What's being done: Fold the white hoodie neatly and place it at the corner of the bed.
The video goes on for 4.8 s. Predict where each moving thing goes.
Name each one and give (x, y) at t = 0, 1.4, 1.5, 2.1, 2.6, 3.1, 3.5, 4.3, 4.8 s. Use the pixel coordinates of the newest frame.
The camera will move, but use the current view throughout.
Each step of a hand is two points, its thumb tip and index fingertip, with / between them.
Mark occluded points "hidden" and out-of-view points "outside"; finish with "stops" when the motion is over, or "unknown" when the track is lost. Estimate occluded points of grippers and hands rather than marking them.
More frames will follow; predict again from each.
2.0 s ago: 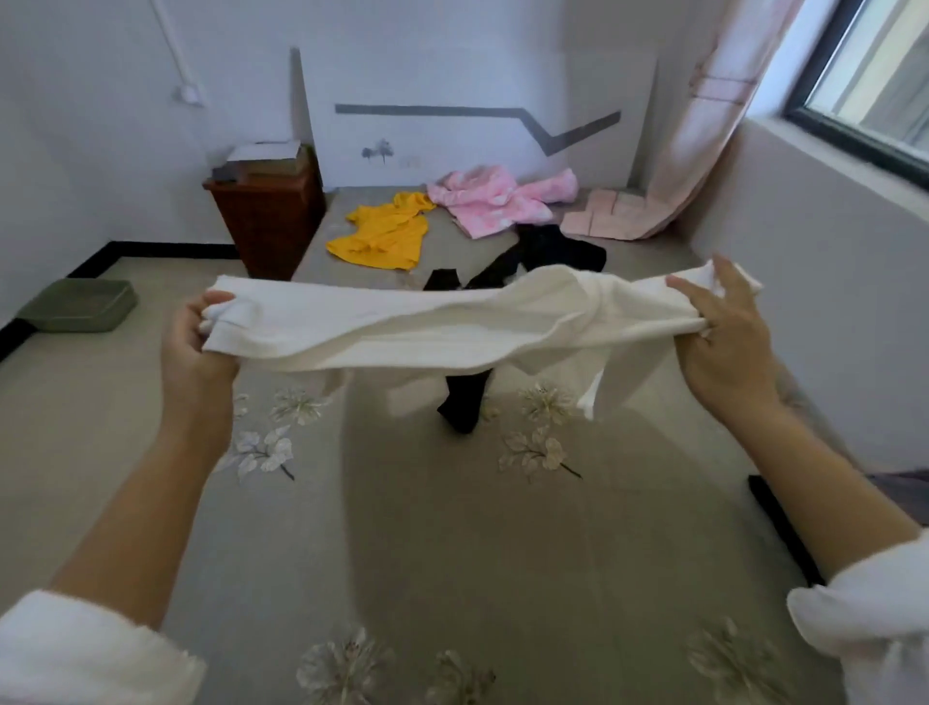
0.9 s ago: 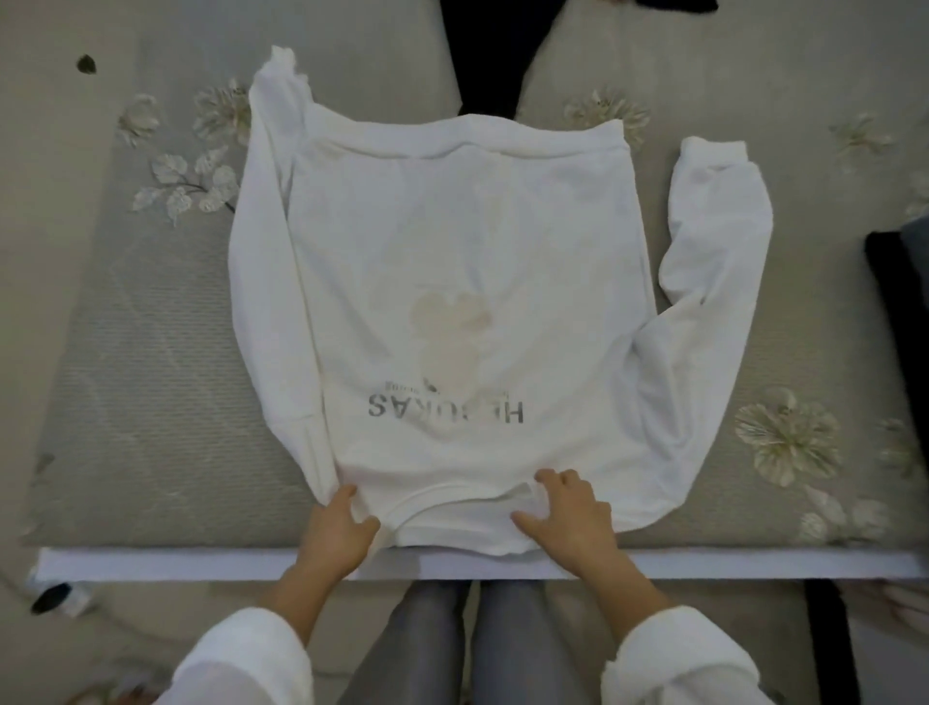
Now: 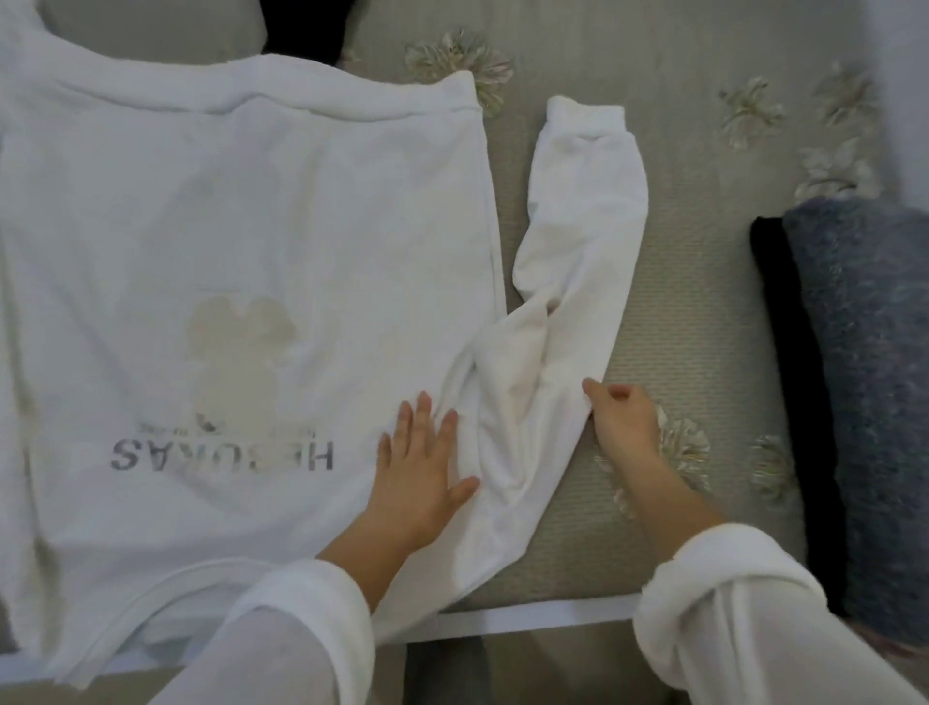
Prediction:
white sweatshirt with printed lettering: (269, 342) (332, 330) (320, 326) (271, 352) (262, 348) (228, 330) (215, 311) (133, 307) (217, 323)
left hand: (476, 472)/(445, 400) (547, 480)/(520, 419) (562, 503)/(538, 438) (536, 559)/(546, 500) (364, 511)/(383, 489) outside outside outside (103, 445)/(102, 358)
right hand: (588, 378)/(608, 386) (881, 312)/(855, 293) (872, 270)/(869, 254) (493, 431)/(488, 390) (457, 477)/(465, 473) (142, 404)/(156, 324) (145, 403)/(156, 301) (147, 399)/(157, 301) (224, 332)/(228, 323)

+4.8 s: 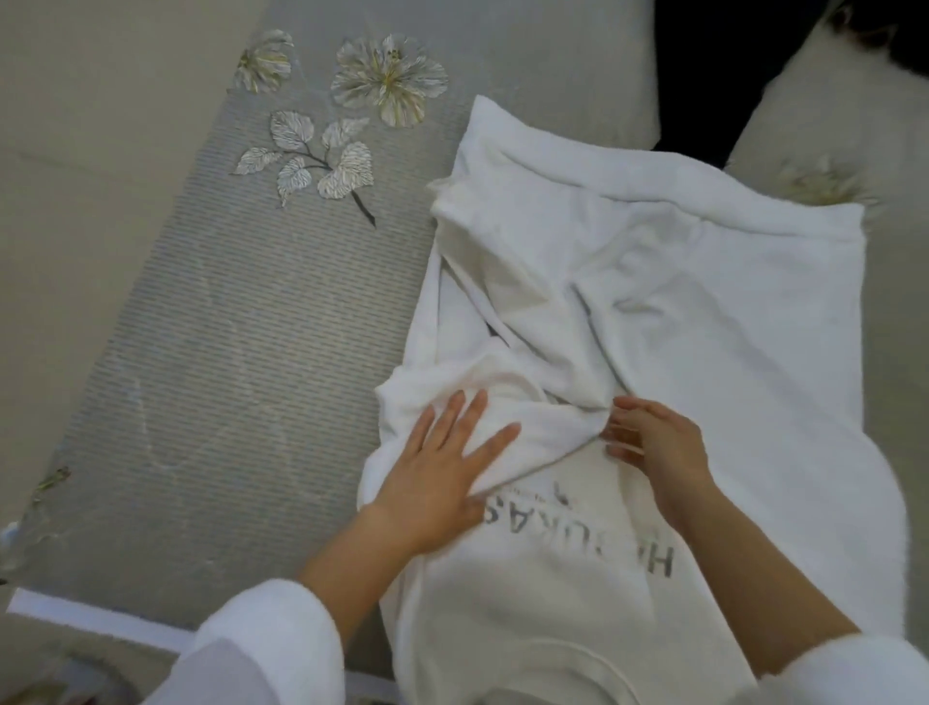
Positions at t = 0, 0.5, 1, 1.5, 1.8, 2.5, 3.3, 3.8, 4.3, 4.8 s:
white sweatshirt with printed lettering: (631, 414) (616, 410) (616, 410) (641, 412) (637, 436) (636, 454) (634, 482) (647, 557) (734, 582) (656, 393)
left hand: (488, 497)/(516, 417) (469, 501)/(476, 435) (464, 501)/(470, 437) (415, 519)/(429, 481) (432, 553)/(423, 493) (363, 575)/(350, 554) (389, 632)/(370, 611) outside (419, 627)/(433, 631) (494, 196)/(512, 203)
right hand: (618, 418)/(610, 405) (519, 328)/(543, 301) (687, 349)/(676, 343) (852, 230)/(807, 230) (697, 400)/(691, 403) (454, 536)/(445, 542) outside outside outside (875, 280)/(861, 291)

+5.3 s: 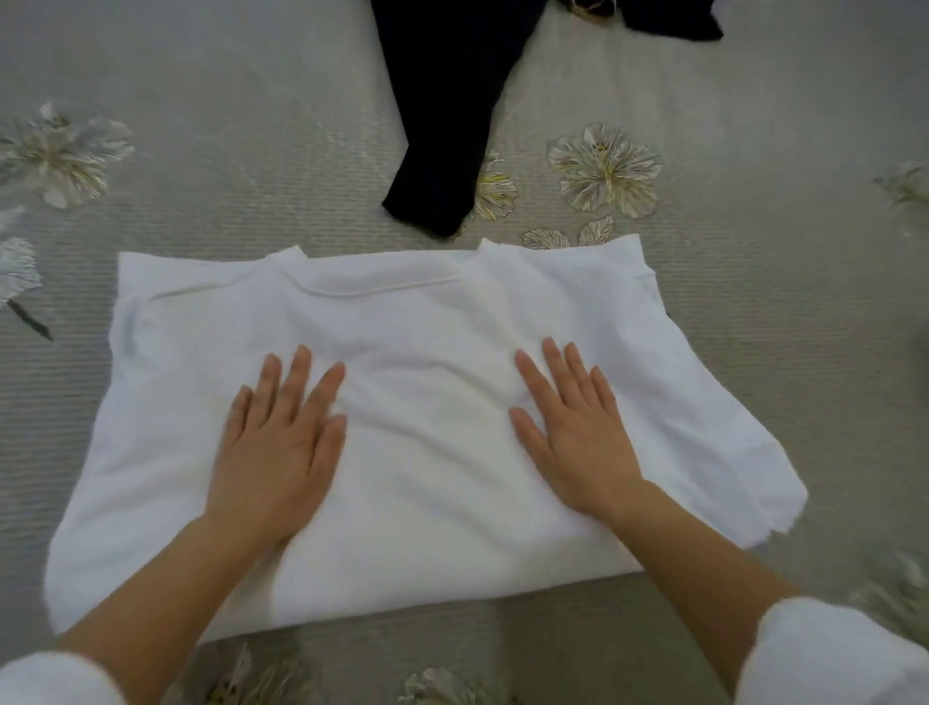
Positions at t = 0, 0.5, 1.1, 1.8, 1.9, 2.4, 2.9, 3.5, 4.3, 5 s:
white sweatshirt with printed lettering: (414, 429) (412, 428) (461, 421) (447, 422) (444, 425) (320, 495) (244, 459) (232, 461) (209, 472) (221, 461)
left hand: (331, 416)/(330, 359) (409, 470)/(369, 408) (519, 468)/(442, 415) (531, 474)/(444, 413) (533, 483)/(445, 413) (272, 475)/(330, 447) (40, 560)/(120, 508) (1, 638)/(18, 566) (154, 575)/(149, 629) (23, 602)/(48, 585)
right hand: (521, 411)/(524, 349) (694, 430)/(714, 375) (710, 384)/(728, 406) (707, 477)/(693, 465) (724, 472)/(692, 456) (482, 466)/(449, 395) (199, 523)/(181, 527) (174, 431)/(208, 448) (157, 422)/(207, 446) (80, 413)/(100, 382)

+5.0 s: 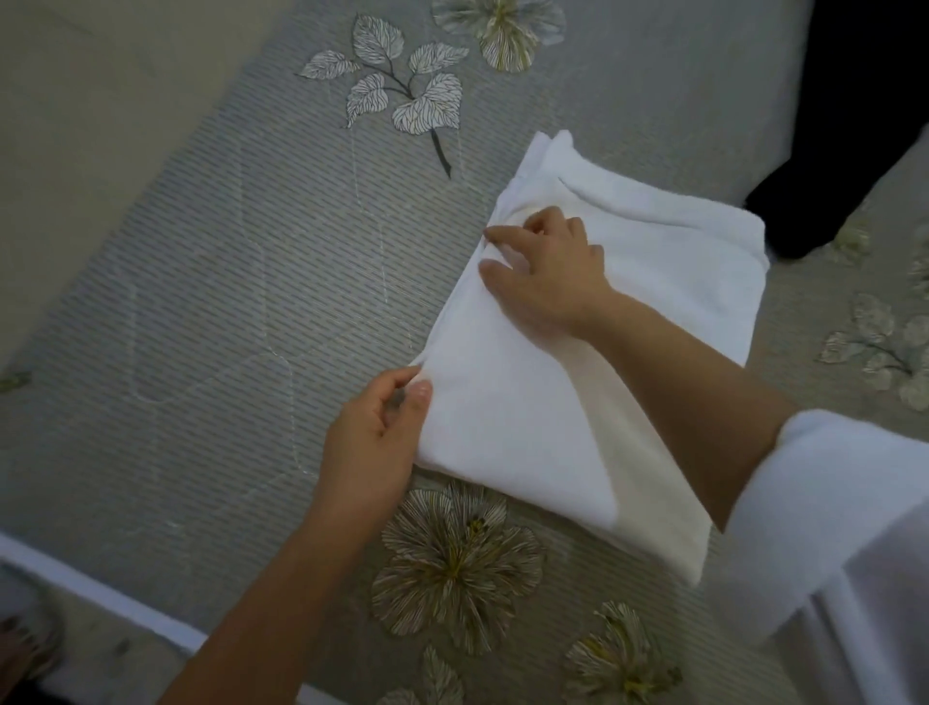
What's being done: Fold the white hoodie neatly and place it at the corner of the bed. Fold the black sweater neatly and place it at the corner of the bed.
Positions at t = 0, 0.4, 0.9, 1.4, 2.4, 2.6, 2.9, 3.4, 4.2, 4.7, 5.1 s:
white sweatshirt with printed lettering: (588, 356) (586, 349) (565, 437) (584, 437) (635, 644) outside outside outside outside outside outside
left hand: (424, 380)/(431, 376) (483, 376)/(410, 339) (498, 604)/(488, 584) (776, 648)/outside outside/(638, 672) outside outside outside outside outside outside
right hand: (485, 255)/(484, 235) (684, 383)/(729, 388) (677, 485)/(681, 472) (737, 493)/(768, 431) outside outside outside outside outside outside outside

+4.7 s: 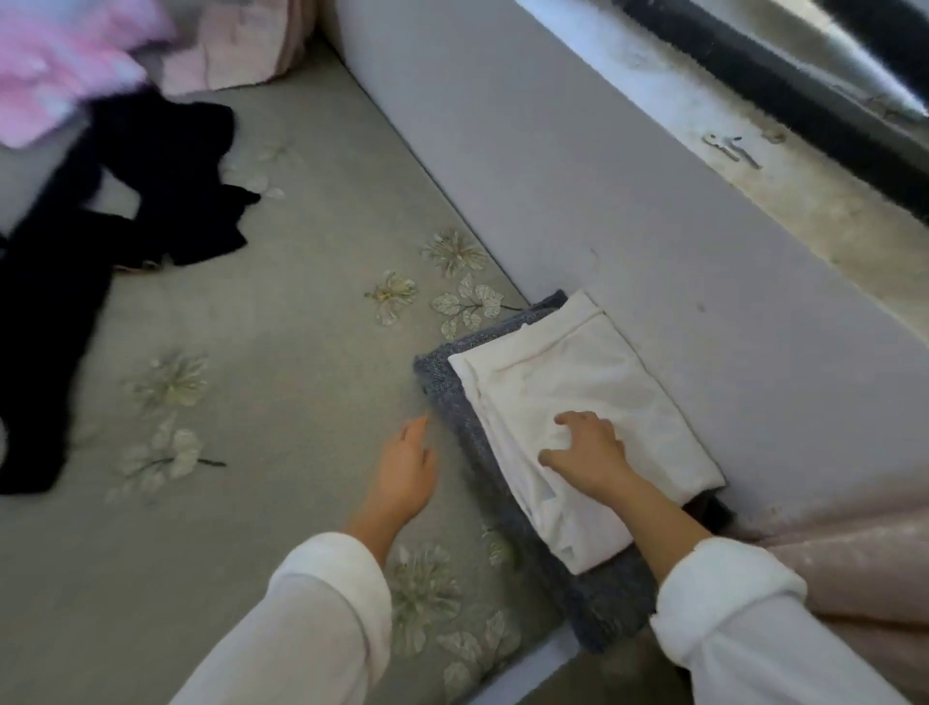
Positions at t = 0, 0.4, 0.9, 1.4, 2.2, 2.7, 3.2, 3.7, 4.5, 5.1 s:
white sweatshirt with printed lettering: (581, 424) (560, 380) stops
black long-sleeved sweater: (44, 313) (44, 313) (44, 313) (44, 313) outside outside outside outside outside outside
left hand: (430, 447)/(422, 413) (91, 584)/(99, 555) outside outside outside outside unknown
right hand: (538, 452)/(558, 415) (227, 545)/(252, 500) (55, 557)/(89, 517) outside/(28, 410) outside outside unknown

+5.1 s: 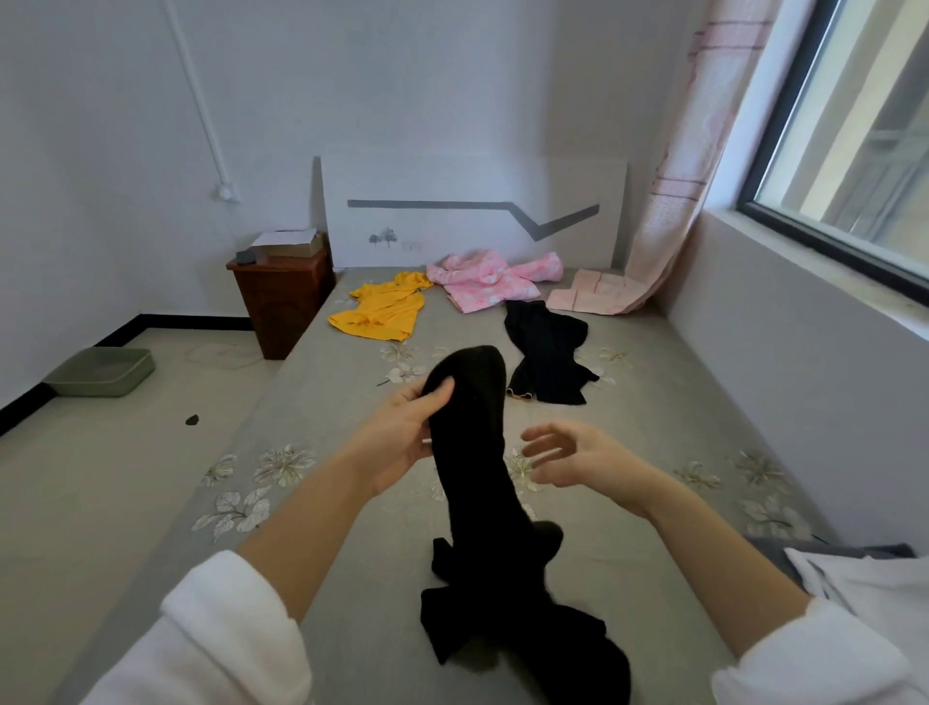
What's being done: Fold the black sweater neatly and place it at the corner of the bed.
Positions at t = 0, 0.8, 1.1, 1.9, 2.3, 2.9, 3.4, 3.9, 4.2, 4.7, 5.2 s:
black long-sleeved sweater: (493, 538) (479, 471) (495, 464) (470, 463) (481, 419) (461, 430) (473, 443) (438, 467) (483, 534) (509, 605) (477, 521)
left hand: (454, 380)/(472, 379) (399, 343)/(420, 330) (420, 314)/(438, 301) (452, 368)/(458, 376) (325, 374)/(330, 395) (391, 365)/(393, 381) (419, 342)/(433, 360) (415, 310)/(427, 329) (369, 414)/(369, 412) (462, 489)/(483, 477) (477, 376)/(482, 397)
right hand: (530, 477)/(519, 442) (530, 349)/(534, 357) (520, 301)/(532, 321) (614, 357)/(606, 358) (661, 320)/(626, 304) (682, 302)/(659, 283) (583, 358)/(585, 325) (489, 506)/(488, 512) (502, 438)/(493, 456) (506, 488)/(485, 498) (544, 473)/(544, 472)

